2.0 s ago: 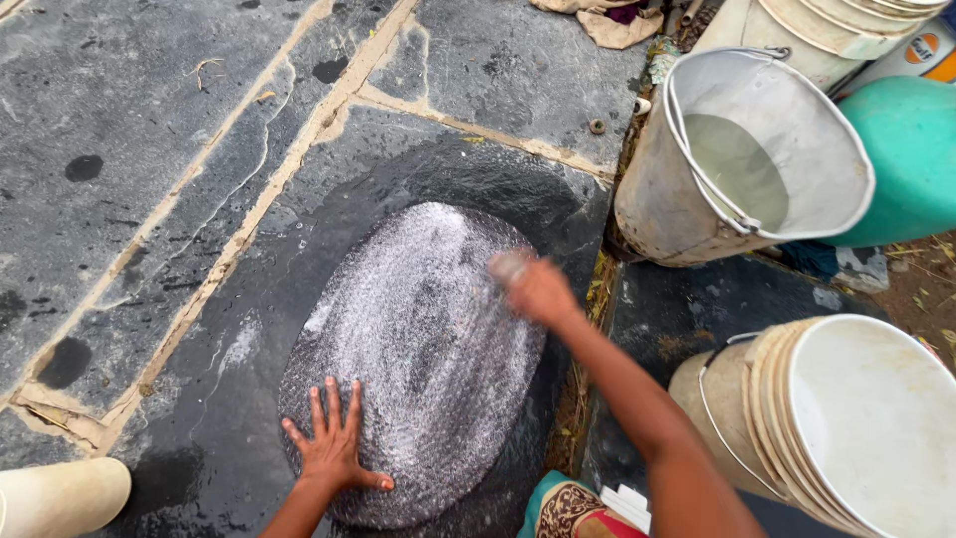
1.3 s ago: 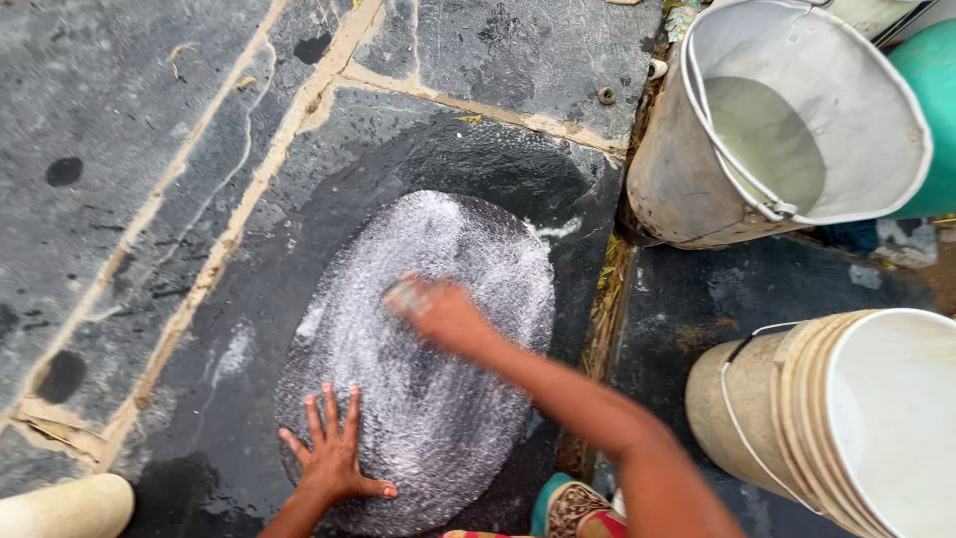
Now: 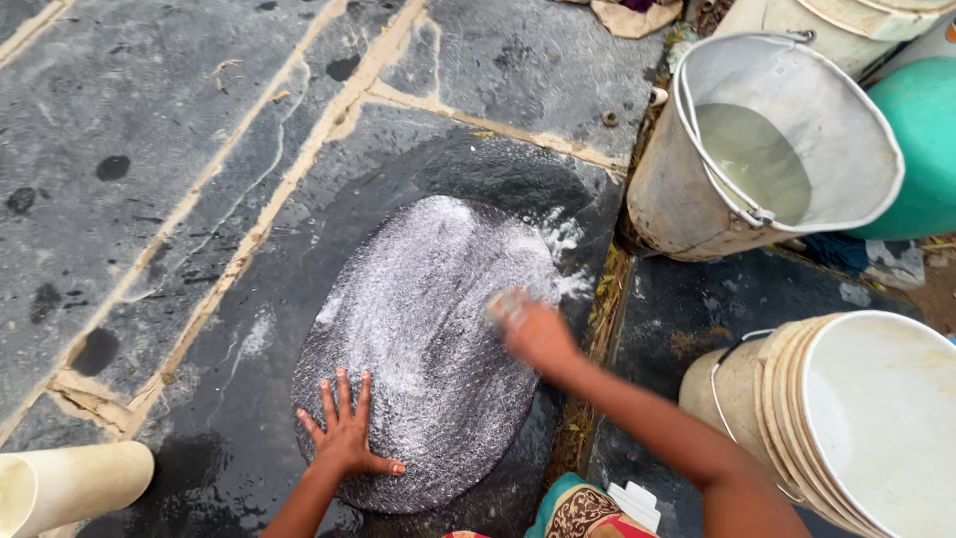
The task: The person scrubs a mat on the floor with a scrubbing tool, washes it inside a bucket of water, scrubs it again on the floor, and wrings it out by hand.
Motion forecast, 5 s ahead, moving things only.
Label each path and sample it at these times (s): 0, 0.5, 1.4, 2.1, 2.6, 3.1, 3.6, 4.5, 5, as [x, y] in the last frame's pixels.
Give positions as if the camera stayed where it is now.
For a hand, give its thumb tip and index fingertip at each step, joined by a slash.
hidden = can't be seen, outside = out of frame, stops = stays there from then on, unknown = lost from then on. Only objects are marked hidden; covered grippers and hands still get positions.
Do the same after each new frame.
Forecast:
dark speckled oval mat: [426, 351] [426, 351] [426, 351] [426, 351] [426, 351] [426, 351] [420, 356] [437, 313] [472, 333]
pale green oval scrub brush: [508, 308] [549, 282] [524, 276] [427, 339] [526, 242] [424, 406] [433, 430] [504, 301] [533, 289]
left hand: [404, 474]/[364, 372] [404, 473]/[367, 371] [404, 477]/[367, 374] [405, 477]/[367, 375] [405, 474]/[366, 375] [337, 426]/[361, 363] [323, 370]/[289, 356] [417, 422]/[405, 431] [532, 450]/[524, 472]
right hand: [520, 326]/[514, 312] [549, 316]/[539, 289] [520, 306]/[517, 271] [440, 366]/[415, 336] [513, 262]/[529, 226] [451, 423]/[414, 390] [454, 460]/[412, 423] [518, 324]/[482, 290] [547, 310]/[520, 268]

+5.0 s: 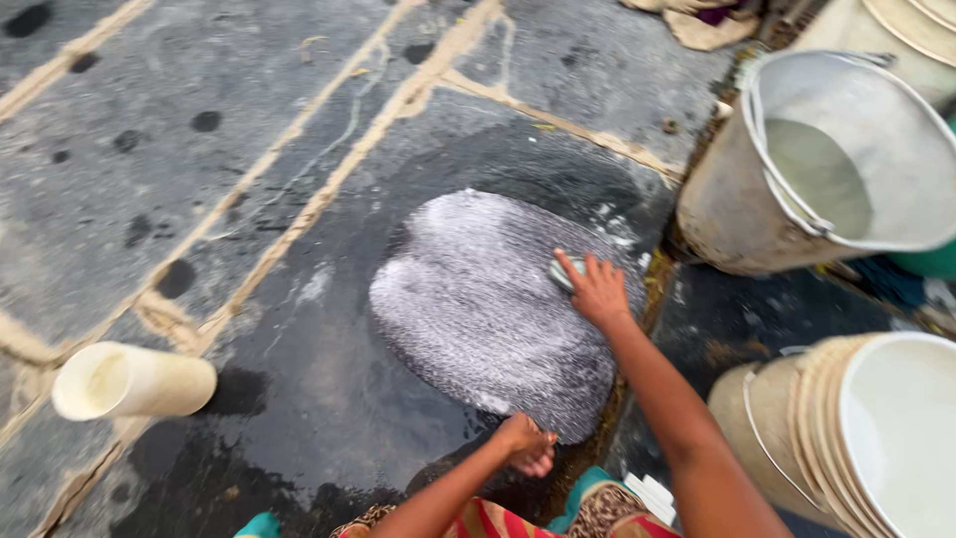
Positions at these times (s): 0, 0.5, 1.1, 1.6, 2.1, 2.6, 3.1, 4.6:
dark speckled oval mat: [505, 312] [495, 294] stops
pale green oval scrub brush: [568, 273] [569, 263] [494, 297] [399, 264] [423, 194] [393, 302] [460, 309] [476, 336]
left hand: [554, 429]/[545, 449] [459, 361]/[437, 328] [435, 371]/[381, 303] [444, 369]/[376, 318] [436, 361]/[382, 345] [436, 365]/[382, 347] [455, 388]/[384, 348] [447, 383]/[379, 346]
right hand: [580, 295]/[557, 252] [566, 291]/[563, 237] [500, 318]/[490, 280] [406, 284]/[409, 264] [420, 222]/[406, 190] [409, 316]/[393, 303] [469, 333]/[451, 302] [493, 354]/[474, 338]

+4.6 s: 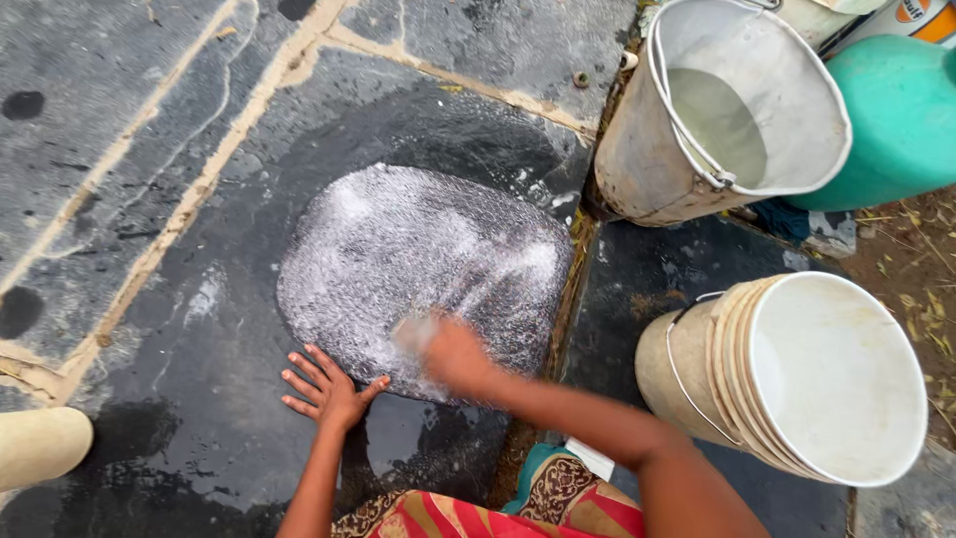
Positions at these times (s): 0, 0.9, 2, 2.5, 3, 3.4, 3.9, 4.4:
dark speckled oval mat: [424, 282] [424, 282] [424, 282] [424, 282] [421, 291] [430, 289] [433, 307] [440, 312]
pale green oval scrub brush: [417, 333] [388, 297] [484, 227] [439, 393] [538, 334] [552, 349] [553, 363] [621, 301]
left hand: [390, 380]/[309, 352] [393, 384]/[310, 354] [403, 387]/[322, 352] [400, 389]/[318, 355] [352, 341]/[302, 344] [342, 332]/[333, 347] [344, 350]/[353, 357] [388, 358]/[384, 360]
right hand: [436, 350]/[414, 335] [418, 323]/[392, 303] [497, 262]/[490, 219] [464, 416]/[436, 386] [528, 339]/[540, 315] [541, 333]/[543, 338] [537, 347]/[556, 342] [584, 308]/[630, 281]

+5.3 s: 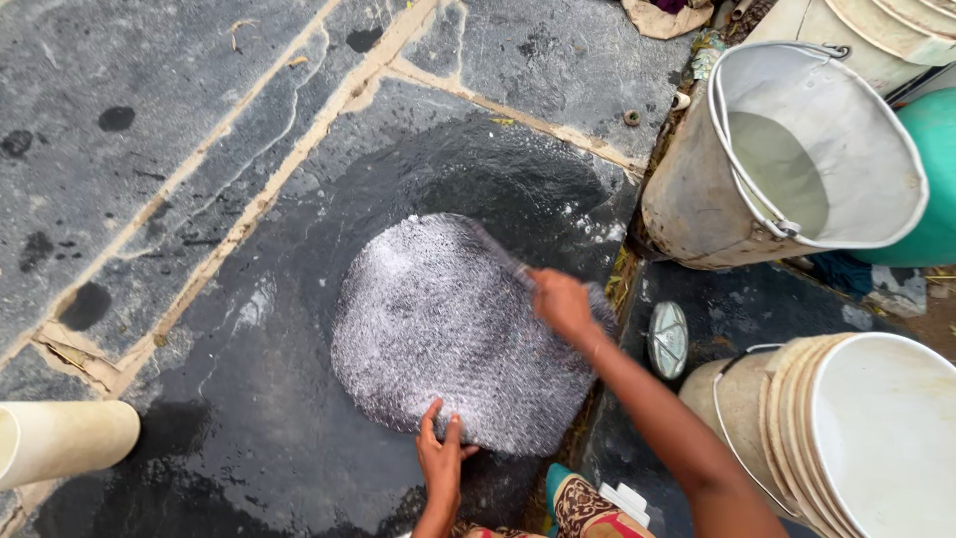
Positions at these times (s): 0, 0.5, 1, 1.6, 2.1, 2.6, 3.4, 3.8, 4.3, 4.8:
dark speckled oval mat: [466, 336] [449, 383] [449, 366] [459, 283] [458, 293] [462, 310] [467, 340] [459, 267] [459, 345] [471, 338]
left hand: [454, 416]/[438, 400] [462, 428]/[391, 419] [460, 373]/[375, 361] [458, 323]/[406, 296] [440, 333]/[431, 331] [433, 328]/[429, 329] [418, 310]/[408, 316] [397, 272]/[397, 287] [406, 348]/[406, 354] [381, 295]/[375, 291]
right hand: [540, 290]/[524, 273] [490, 439]/[486, 410] [490, 361]/[497, 331] [492, 342]/[524, 308] [491, 337]/[503, 314] [467, 343]/[488, 333] [498, 315]/[516, 303] [530, 250]/[547, 243] [509, 331]/[477, 295] [516, 280]/[511, 269]

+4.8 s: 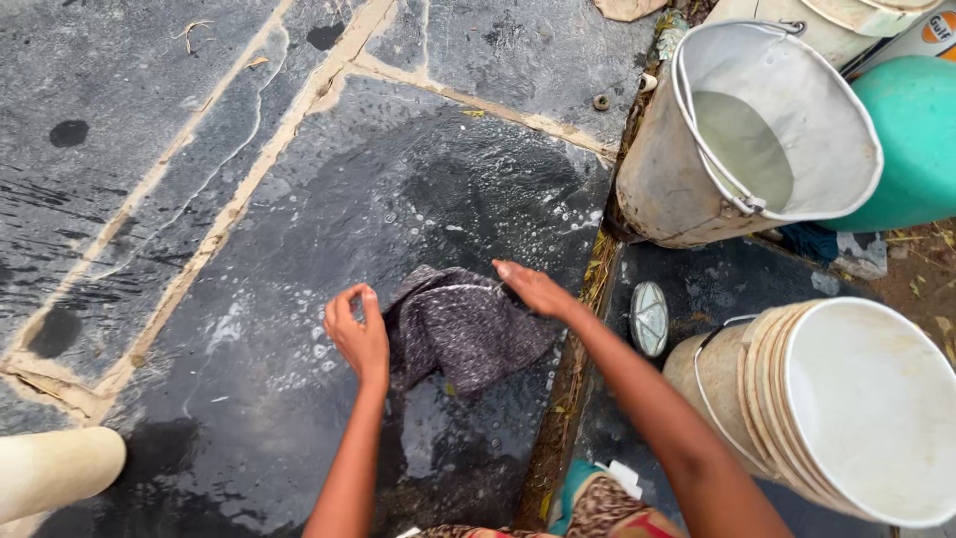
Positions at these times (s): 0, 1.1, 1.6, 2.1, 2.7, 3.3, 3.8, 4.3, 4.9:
dark speckled oval mat: [463, 329] [451, 336] [464, 348] [457, 338] [505, 263] [461, 316] [447, 319] [456, 305] [439, 317]
left hand: [369, 291]/[363, 288] [418, 331]/[402, 318] [389, 343]/[388, 333] [428, 337]/[400, 318] [472, 307]/[462, 284] [428, 325]/[397, 302] [404, 311]/[393, 305] [422, 325]/[401, 322] [358, 332]/[343, 330]
right hand: [504, 268]/[498, 257] [477, 309]/[493, 321] [532, 322]/[543, 318] [491, 353]/[489, 344] [538, 305]/[543, 254] [477, 299]/[474, 304] [500, 288]/[496, 308] [452, 289]/[455, 301] [507, 289]/[546, 282]

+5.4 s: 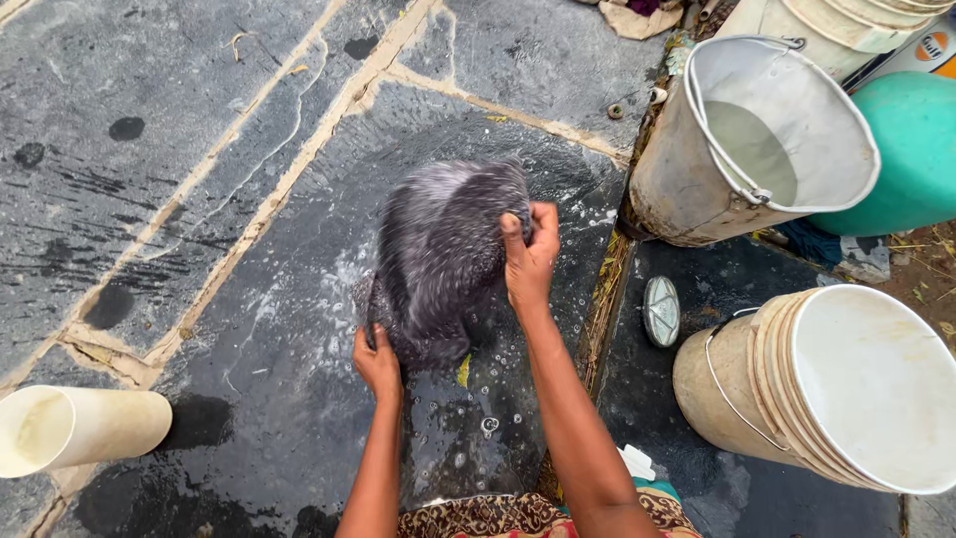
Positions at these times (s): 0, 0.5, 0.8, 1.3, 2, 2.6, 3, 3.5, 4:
dark speckled oval mat: [445, 257] [428, 338] [433, 338] [451, 303] [456, 334] [484, 265] [442, 325] [440, 335] [460, 282]
left hand: [375, 326]/[361, 324] [340, 340]/[346, 325] [368, 331]/[355, 323] [411, 325]/[378, 314] [428, 346]/[425, 343] [405, 239]/[408, 265] [419, 302]/[412, 319] [412, 320]/[413, 342] [396, 261]/[406, 281]
right hand: [506, 220]/[518, 220] [416, 305]/[439, 305] [423, 304]/[446, 301] [500, 243]/[500, 251] [456, 293]/[467, 294] [609, 231]/[581, 232] [495, 281]/[497, 274] [480, 280]/[480, 299] [559, 245]/[537, 243]

